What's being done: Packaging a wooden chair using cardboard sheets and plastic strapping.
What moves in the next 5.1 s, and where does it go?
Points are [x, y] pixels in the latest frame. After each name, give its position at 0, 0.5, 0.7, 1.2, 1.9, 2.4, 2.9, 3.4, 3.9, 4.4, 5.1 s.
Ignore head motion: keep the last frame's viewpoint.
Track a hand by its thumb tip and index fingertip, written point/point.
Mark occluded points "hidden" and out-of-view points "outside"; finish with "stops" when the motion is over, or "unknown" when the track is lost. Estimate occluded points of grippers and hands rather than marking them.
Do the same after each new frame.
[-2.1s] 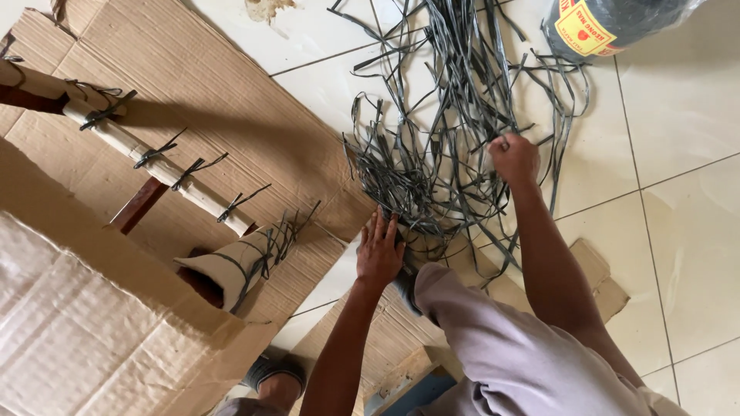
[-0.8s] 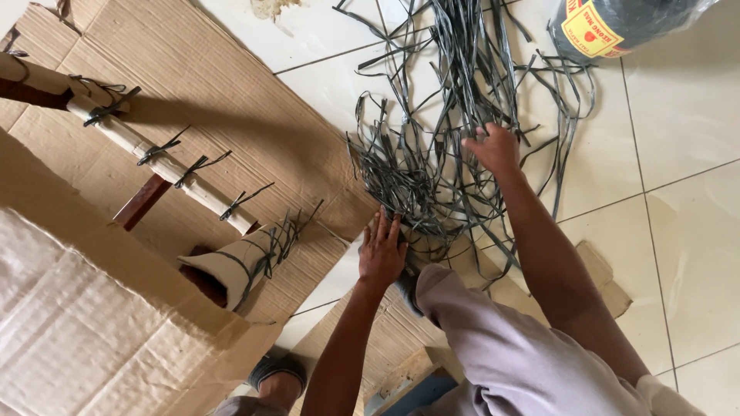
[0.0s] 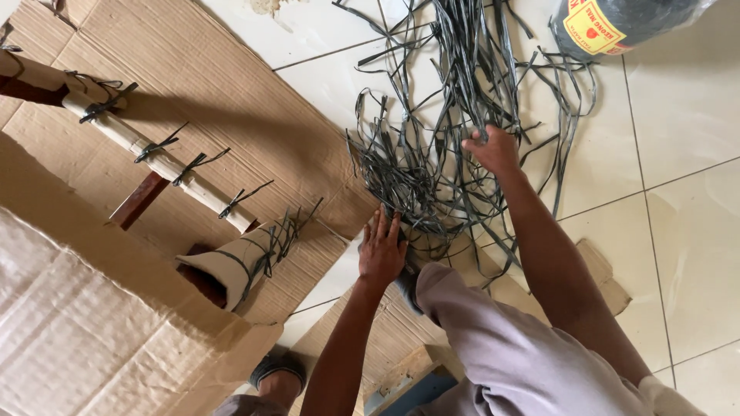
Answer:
bundle of long black plastic straps: [472, 67] [487, 55] [488, 55] [466, 56] [451, 54] [437, 68] [452, 57] [482, 51] [465, 47] [477, 49] [330, 117]
left hand: [406, 241]/[396, 211] [406, 239]/[395, 209] [407, 240]/[395, 208] [406, 239]/[396, 209] [407, 240]/[396, 209] [408, 238]/[397, 208] [408, 236]/[396, 205] [408, 235]/[397, 206] [409, 235]/[398, 206] [409, 235]/[398, 204] [335, 220]/[353, 234]
right hand: [464, 141]/[479, 138] [510, 88]/[510, 94] [503, 92]/[499, 98] [458, 99]/[459, 103] [427, 87]/[432, 94] [425, 138]/[442, 145] [440, 111]/[444, 113] [488, 91]/[486, 95] [456, 87]/[468, 89] [478, 103]/[476, 109] [350, 255]/[348, 263]

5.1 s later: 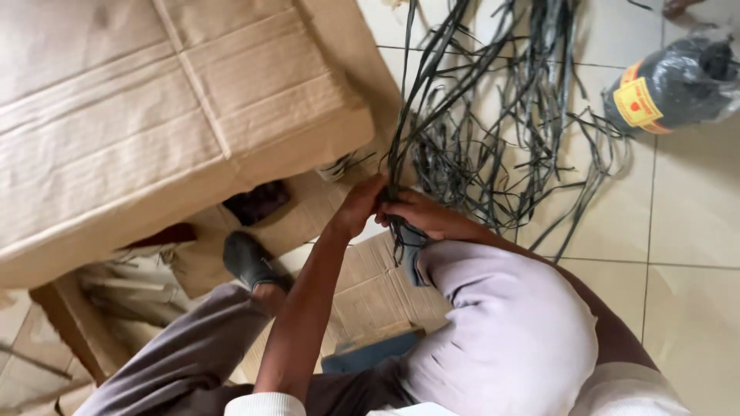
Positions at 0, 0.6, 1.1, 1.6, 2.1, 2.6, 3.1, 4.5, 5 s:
bundle of long black plastic straps: [430, 81] [424, 96] [428, 98] [423, 106] [425, 114] [424, 117] [415, 145] stops
single black plastic strap: hidden [381, 209] [384, 202] [391, 204] [426, 178] [478, 159] [409, 192] [406, 184] [404, 161]
left hand: [382, 177]/[389, 196] [353, 183]/[358, 192] [336, 175]/[341, 186] [348, 185]/[346, 197] [316, 197]/[311, 196] [324, 215]/[318, 217] [376, 210]/[360, 179] [387, 201]/[387, 203] [380, 196]/[380, 211]
right hand: [384, 205]/[379, 211] [385, 189]/[392, 184] [415, 193]/[423, 203] [520, 131]/[509, 147] [538, 130]/[536, 138] [483, 146]/[478, 154] [427, 187]/[428, 191] [418, 157]/[419, 161] [439, 137]/[448, 129]

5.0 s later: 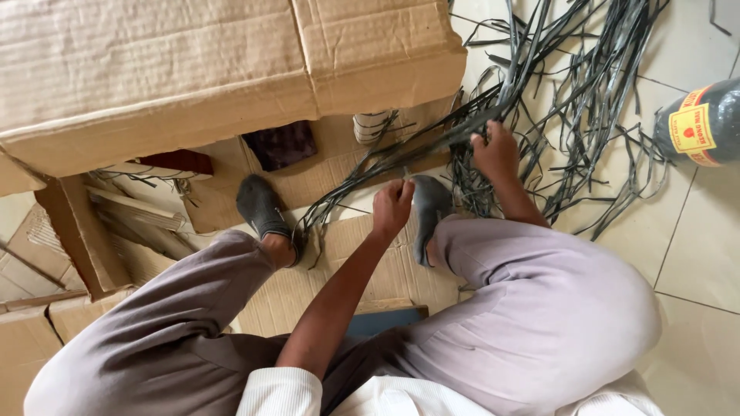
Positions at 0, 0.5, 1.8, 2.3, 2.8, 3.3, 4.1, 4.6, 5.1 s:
single black plastic strap: [439, 150] [429, 172] [412, 146] [347, 129] [201, 201] [119, 177] hidden hidden [101, 177]
left hand: [412, 180]/[406, 195] [430, 176]/[441, 176] [369, 148]/[370, 138] [335, 139]/[338, 127] [178, 212]/[181, 205] [96, 181]/[102, 179] [148, 130]/[160, 128] [143, 122]/[160, 119] outside/[21, 158]
right hand: [477, 133]/[487, 127] [446, 183]/[440, 203] [455, 158]/[448, 147] [359, 167]/[352, 135] [222, 206]/[233, 194] [239, 135]/[245, 142] [207, 130]/[204, 107] [204, 136]/[192, 109] [232, 143]/[222, 124]

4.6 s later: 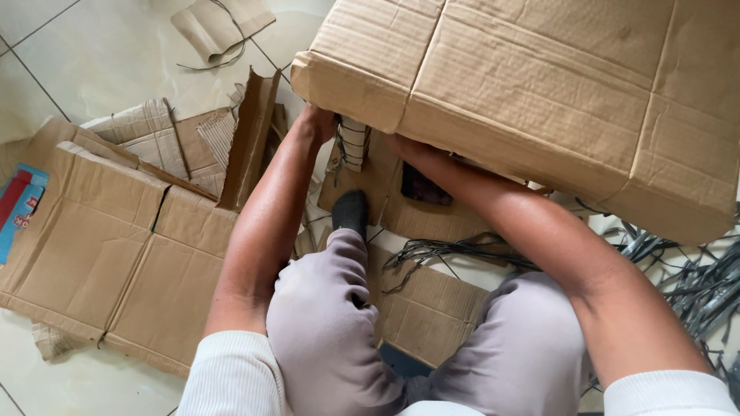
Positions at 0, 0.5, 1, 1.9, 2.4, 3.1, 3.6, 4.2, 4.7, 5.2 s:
single black plastic strap: hidden [316, 116] [485, 168] [494, 203] [410, 179] [409, 172] [392, 161] [384, 166] [359, 158] [375, 153]
left hand: [342, 84]/[350, 87] [250, 63]/[280, 69] [385, 167]/[375, 196] [466, 197]/[450, 196] [536, 200]/[524, 199] [531, 195]/[526, 179] [502, 179]/[484, 180] [505, 170]/[495, 164] [508, 164]/[503, 152] [487, 169]/[485, 159]
right hand: [385, 123]/[391, 99] [423, 147]/[421, 127] [517, 202]/[514, 197] [573, 219]/[575, 216] [537, 215]/[538, 211] [541, 204]/[542, 201] [549, 205]/[549, 199] [541, 212]/[541, 210] [577, 190]/[580, 168] [599, 186]/[594, 163]

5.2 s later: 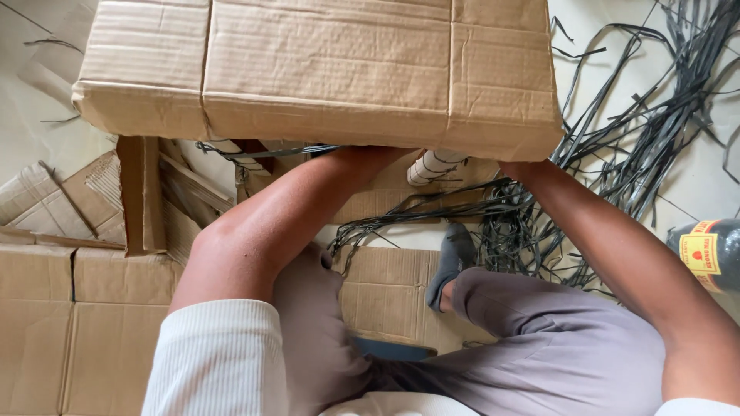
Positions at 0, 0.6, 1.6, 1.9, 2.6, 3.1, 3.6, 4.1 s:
single black plastic strap: [283, 151] [282, 157] [166, 146] [477, 79] [481, 71] [166, 10] [326, 41] [330, 43]
left hand: [391, 137]/[389, 127] [392, 134]/[392, 126] [47, 73]/[67, 74] [93, 28]/[117, 27] outside/[49, 1] outside [552, 29]/[563, 37] [555, 37]/[563, 28]
right hand: [498, 122]/[490, 103] [530, 107]/[523, 89] [574, 46]/[567, 42] [498, 85]/[505, 86] [506, 78]/[509, 71] [496, 85]/[500, 77] [522, 70]/[525, 69] [566, 42]/[564, 47]

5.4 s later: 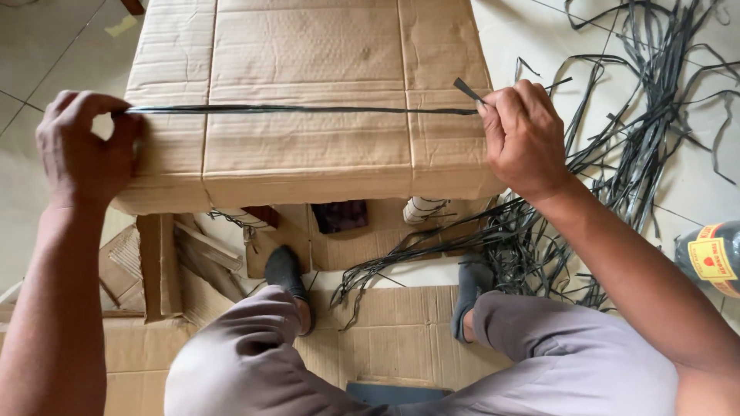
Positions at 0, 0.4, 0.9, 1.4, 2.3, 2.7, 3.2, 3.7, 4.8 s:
left hand: [140, 113]/[135, 109] [107, 128]/[103, 126] [409, 126]/[412, 108] [481, 113]/[488, 100] [496, 93]/[491, 85] [487, 106]/[514, 82] [497, 101]/[492, 93] [487, 86]/[476, 84] [496, 115]/[503, 109]
right hand: [481, 105]/[490, 108] [485, 108]/[493, 111] [518, 88]/[528, 99] [519, 87]/[528, 93] [510, 108]/[511, 131] [530, 89]/[527, 110] [523, 89]/[517, 107] [510, 114]/[516, 102] [490, 118]/[480, 115]

